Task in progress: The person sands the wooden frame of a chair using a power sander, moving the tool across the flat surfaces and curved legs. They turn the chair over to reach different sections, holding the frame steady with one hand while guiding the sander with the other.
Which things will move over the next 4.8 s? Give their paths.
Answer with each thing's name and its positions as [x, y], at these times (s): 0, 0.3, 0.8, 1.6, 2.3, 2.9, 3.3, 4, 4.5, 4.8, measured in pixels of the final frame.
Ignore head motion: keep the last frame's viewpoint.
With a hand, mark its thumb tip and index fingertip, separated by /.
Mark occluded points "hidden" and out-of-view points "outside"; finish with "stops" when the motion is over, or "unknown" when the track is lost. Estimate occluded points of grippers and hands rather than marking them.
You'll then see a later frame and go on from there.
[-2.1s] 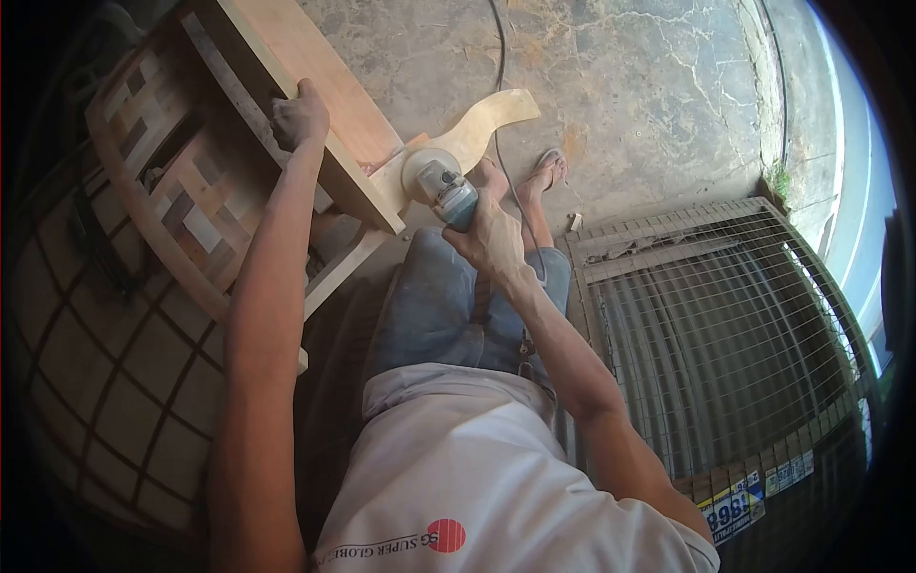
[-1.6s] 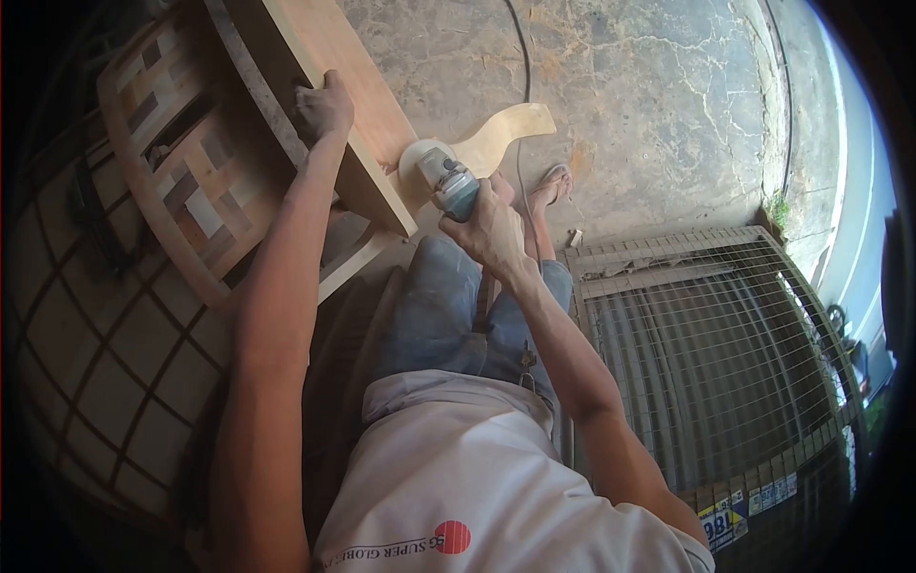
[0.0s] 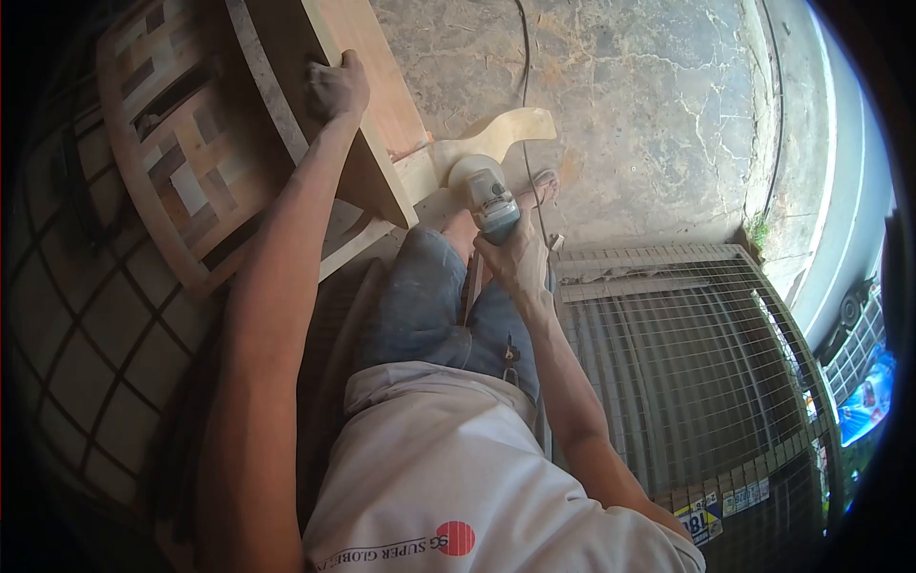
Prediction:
wooden chair: [293, 107] [293, 105] [295, 99] [296, 88] [297, 105] [296, 95] [295, 92] [294, 94] [293, 93] [291, 84]
corded power sander: [494, 208] [469, 173] [477, 191] [482, 187] [499, 212] [507, 195] [508, 198] [495, 165] [508, 159] [504, 166]
right hand: [480, 239]/[508, 216] [458, 210]/[488, 190] [471, 222]/[498, 200] [475, 217]/[502, 197] [491, 245]/[515, 217] [493, 226]/[519, 209] [497, 227]/[521, 210] [484, 199]/[510, 179] [494, 192]/[520, 179] [494, 196]/[517, 184]

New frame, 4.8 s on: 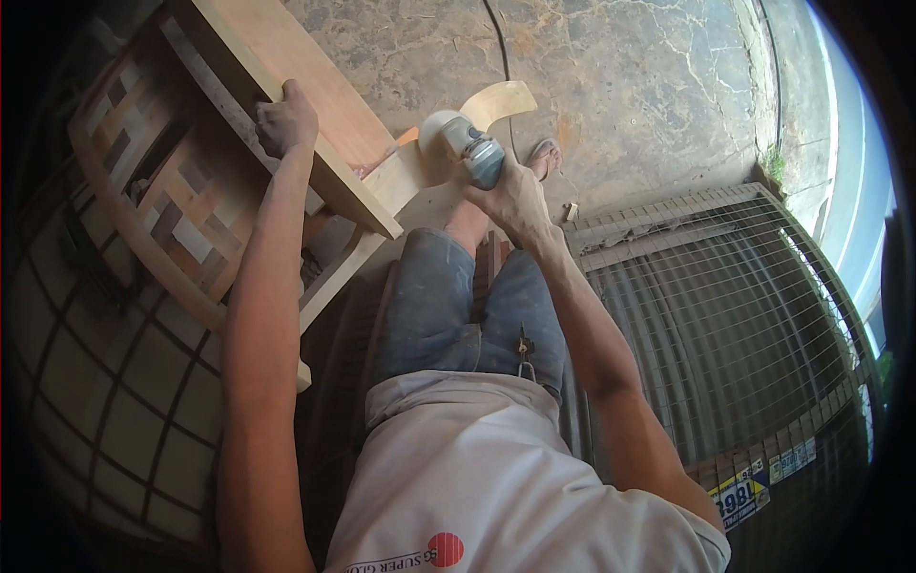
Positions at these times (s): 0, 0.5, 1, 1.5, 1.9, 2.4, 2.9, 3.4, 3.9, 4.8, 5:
wooden chair: [249, 126] [244, 114] [251, 101] [252, 99] [254, 99] [250, 98] [248, 97] [248, 97] [242, 112] stops
corded power sander: [478, 153] [453, 167] [505, 137] [484, 189] [512, 156] [511, 165] [525, 139] [541, 120] [518, 129] [570, 109] [580, 114]
left hand: [291, 85]/[274, 104] [290, 92]/[272, 104] [280, 93]/[278, 91] [279, 87]/[272, 100] [282, 82]/[272, 107] [280, 84]/[269, 106] [279, 87]/[269, 105] [267, 106]/[268, 100] [277, 87]/[263, 109] [279, 86]/[266, 106] [274, 95]/[267, 102]
right hand: [474, 188]/[498, 168] [457, 203]/[479, 174] [499, 167]/[511, 148] [489, 223]/[508, 199] [511, 187]/[526, 165] [508, 191]/[524, 163] [523, 164]/[537, 151] [538, 145]/[557, 136] [517, 156]/[529, 139] [567, 132]/[583, 122] [569, 135]/[583, 129]

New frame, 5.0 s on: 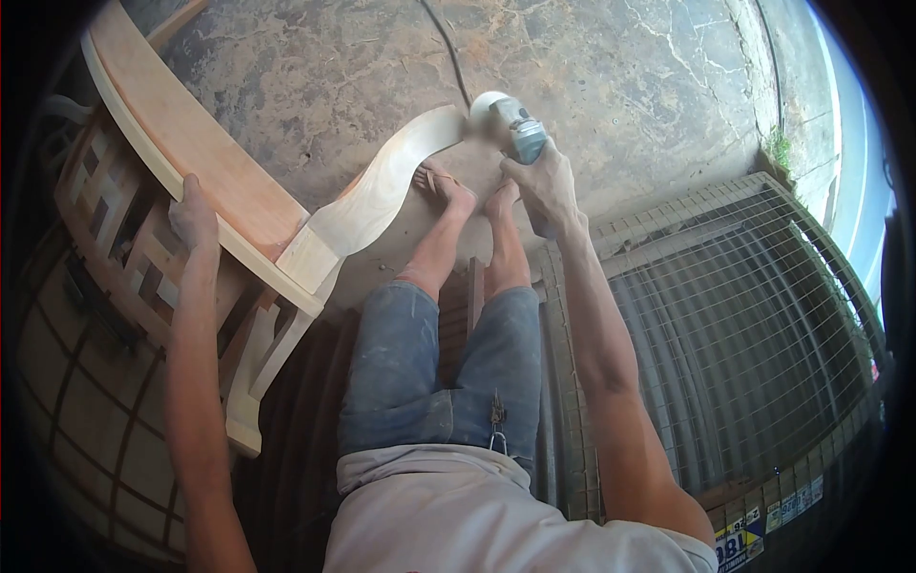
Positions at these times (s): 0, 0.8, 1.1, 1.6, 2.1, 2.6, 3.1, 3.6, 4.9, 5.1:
corded power sander: [522, 135] [450, 136] [485, 121] [415, 204] [448, 139] [499, 111] [499, 149] [494, 142] [411, 175] [449, 148]
right hand: [507, 165]/[530, 152] [448, 169]/[474, 147] [479, 153]/[506, 133] [421, 234]/[428, 188] [440, 174]/[470, 148] [492, 142]/[518, 130] [478, 174]/[514, 168] [476, 170]/[512, 158] [413, 212]/[431, 181] [444, 183]/[468, 161]

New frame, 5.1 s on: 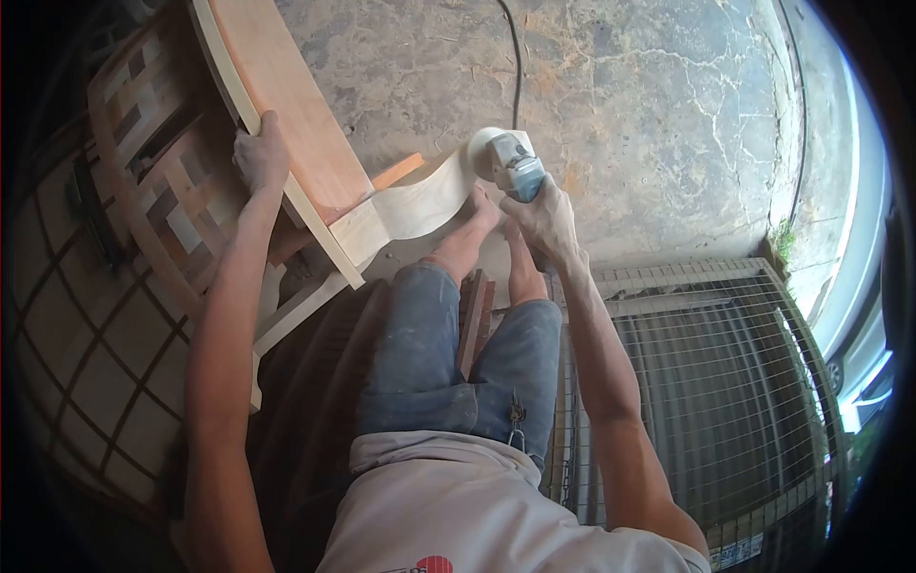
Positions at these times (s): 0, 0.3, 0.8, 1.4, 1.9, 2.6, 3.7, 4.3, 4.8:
wooden chair: [240, 129] [243, 147] [239, 175] [234, 166] [229, 161] [229, 174] [230, 168] [234, 174] [236, 176]
corded power sander: [520, 172] [545, 160] [456, 111] [443, 131] [440, 124] [439, 133] [457, 124] [455, 118] [461, 110]
right hand: [509, 202]/[531, 188] [531, 179]/[543, 177] [427, 132]/[460, 119] [396, 154]/[428, 150] [400, 145]/[432, 146] [403, 149]/[440, 151] [426, 150]/[450, 142] [427, 144]/[450, 129] [434, 135]/[455, 126]

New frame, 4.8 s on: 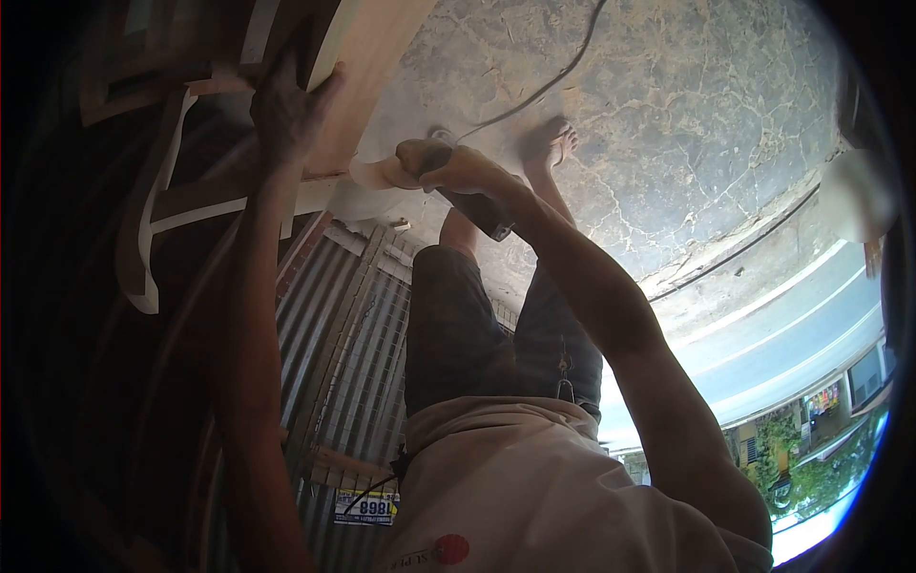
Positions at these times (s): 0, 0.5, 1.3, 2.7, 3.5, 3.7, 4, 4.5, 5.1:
wooden chair: [253, 83] [255, 82] [250, 91] [301, 97] [304, 90] [303, 82] [303, 76] [298, 63] [264, 48]
corded power sander: [457, 183] [441, 174] [456, 164] [481, 177] [493, 176] [508, 188] [509, 192] stops
left hand: [339, 64]/[308, 36] [344, 66]/[311, 35] [337, 66]/[306, 40] [339, 63]/[315, 62] [340, 61]/[313, 61] [335, 62]/[308, 59] [334, 61]/[309, 54] [325, 58]/[298, 49] [266, 83]/[264, 58]
right hand: [425, 189]/[440, 179] [412, 179]/[427, 167] [425, 167]/[446, 158] [452, 179]/[468, 172] [469, 167]/[483, 173] [484, 179]/[492, 182] [490, 185]/[499, 194] [496, 187]/[497, 195] [496, 190]/[495, 187]

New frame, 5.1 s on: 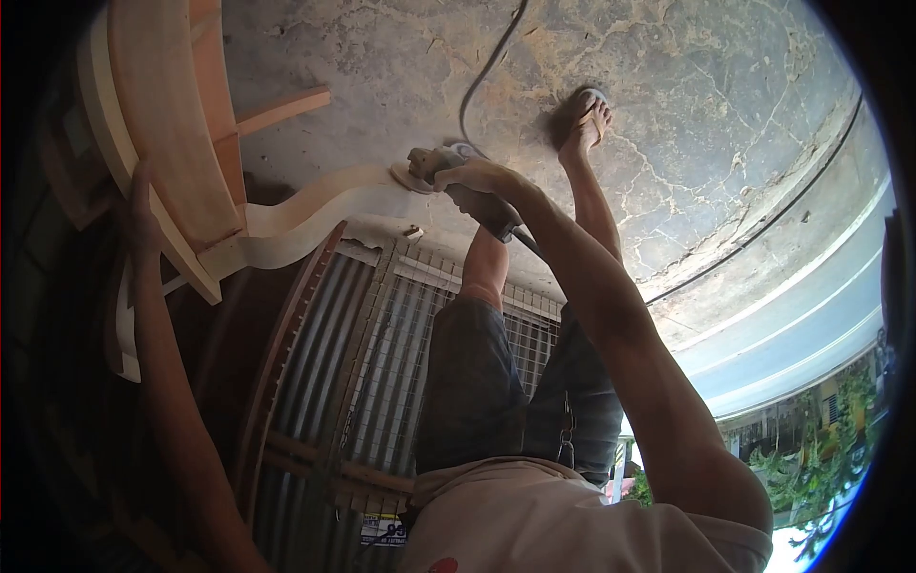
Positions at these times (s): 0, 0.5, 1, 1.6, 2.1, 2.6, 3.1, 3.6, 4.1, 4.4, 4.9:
wooden chair: [136, 150] [139, 152] [137, 151] [138, 151] [138, 149] [137, 156] [138, 160] [138, 161] [139, 166] [145, 166] [157, 199]
corded power sander: [467, 191] [456, 180] [472, 188] [450, 178] [476, 193] [458, 187] [463, 188] [472, 193] [442, 168] [445, 175] [420, 173]
left hand: [148, 178]/[142, 156] [141, 181]/[143, 155] [152, 176]/[146, 150] [145, 181]/[144, 157] [143, 175]/[145, 153] [139, 161]/[143, 150] [140, 160]/[144, 149] [142, 163]/[144, 148] [144, 159]/[145, 148] stops
right hand: [437, 187]/[450, 179] [431, 179]/[442, 174] [445, 182]/[450, 178] [425, 176]/[434, 169] [449, 188]/[459, 192] [425, 184]/[439, 180] [431, 190]/[447, 184] [443, 196]/[458, 196] [410, 168]/[430, 175] [415, 174]/[434, 183] [387, 180]/[415, 177]

